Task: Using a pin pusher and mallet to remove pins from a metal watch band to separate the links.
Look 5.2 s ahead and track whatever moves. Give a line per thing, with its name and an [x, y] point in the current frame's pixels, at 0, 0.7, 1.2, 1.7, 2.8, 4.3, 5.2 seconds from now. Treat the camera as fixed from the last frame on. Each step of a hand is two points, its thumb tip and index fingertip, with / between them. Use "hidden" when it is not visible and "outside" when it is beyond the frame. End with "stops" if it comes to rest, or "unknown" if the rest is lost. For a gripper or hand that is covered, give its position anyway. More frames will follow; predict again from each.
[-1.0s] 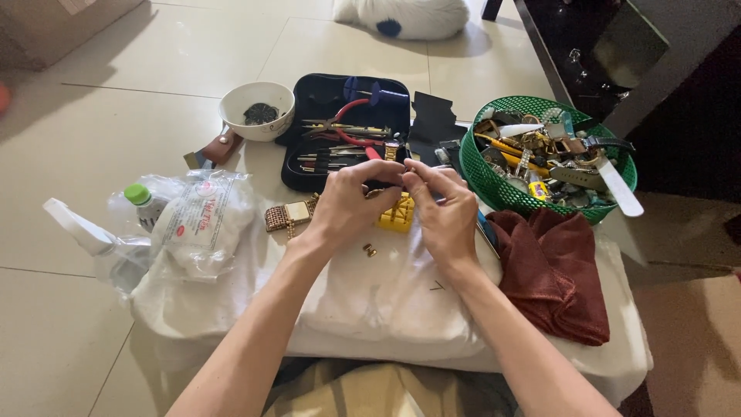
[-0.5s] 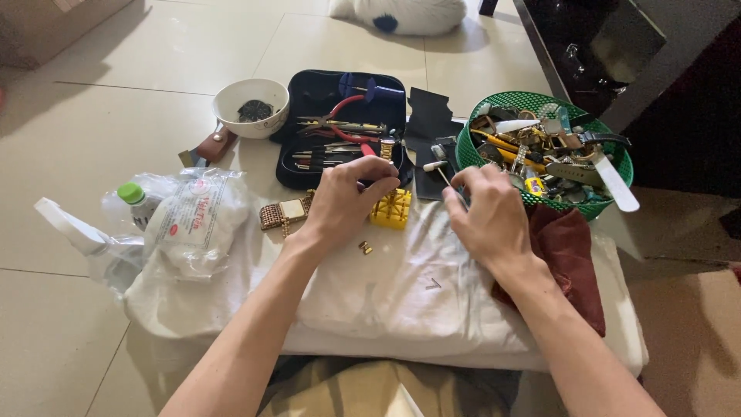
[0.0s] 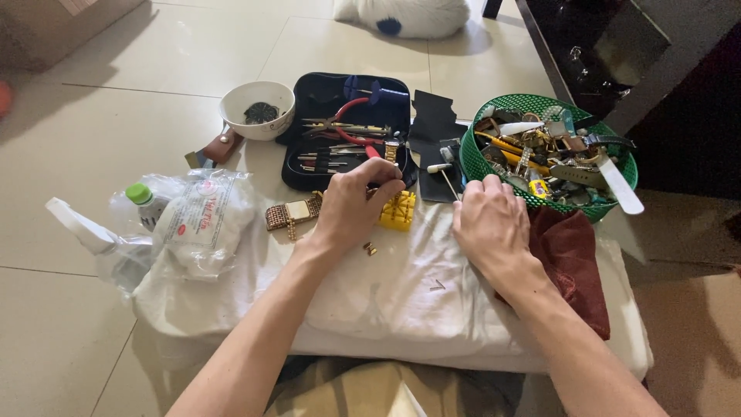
small white-headed mallet: [450, 186] [435, 189] [441, 174] [435, 183] [432, 158] stops
yellow watch band holder block: [398, 211] [398, 211] [398, 211] [398, 211] [399, 204] [439, 181] [445, 176]
pin pusher tool: [374, 188] [376, 188] [377, 187] [378, 188] hidden [359, 184] [353, 183]
left hand: [399, 184]/[402, 175] [398, 184]/[403, 176] [396, 184]/[404, 175] [397, 186]/[403, 181] [398, 183]/[398, 180] [384, 179]/[384, 172] [378, 177]/[377, 172]
right hand: [458, 205]/[472, 202] [448, 211]/[444, 195] [463, 192]/[452, 178] [454, 202]/[447, 184] [392, 222]/[411, 178] [434, 191]/[451, 156] [393, 208]/[395, 208]

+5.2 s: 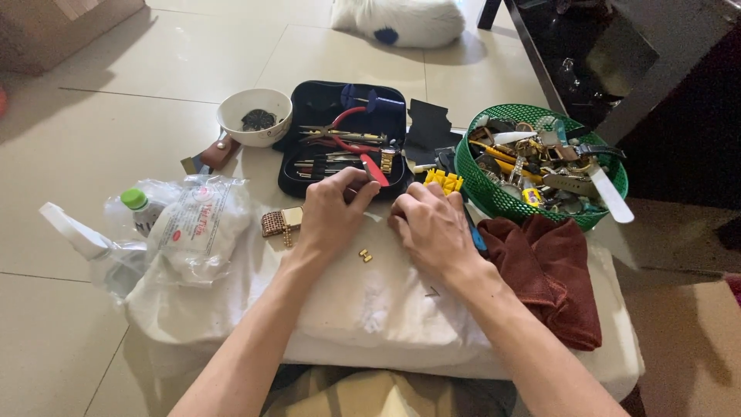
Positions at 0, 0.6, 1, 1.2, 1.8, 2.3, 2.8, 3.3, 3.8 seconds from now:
yellow watch band holder block: [443, 184] [443, 184] [443, 184] [437, 190] [411, 217] [404, 224] stops
short gold watch band piece: hidden hidden hidden hidden hidden [389, 189] [378, 206] [376, 218] [366, 253]
right hand: [390, 217]/[392, 217] [427, 265]/[429, 270] [418, 227]/[422, 236] [427, 219]/[440, 175] [419, 244]/[410, 207] [384, 210]/[384, 193] [383, 208]/[383, 193] [386, 224]/[385, 213] [373, 262]/[362, 252]

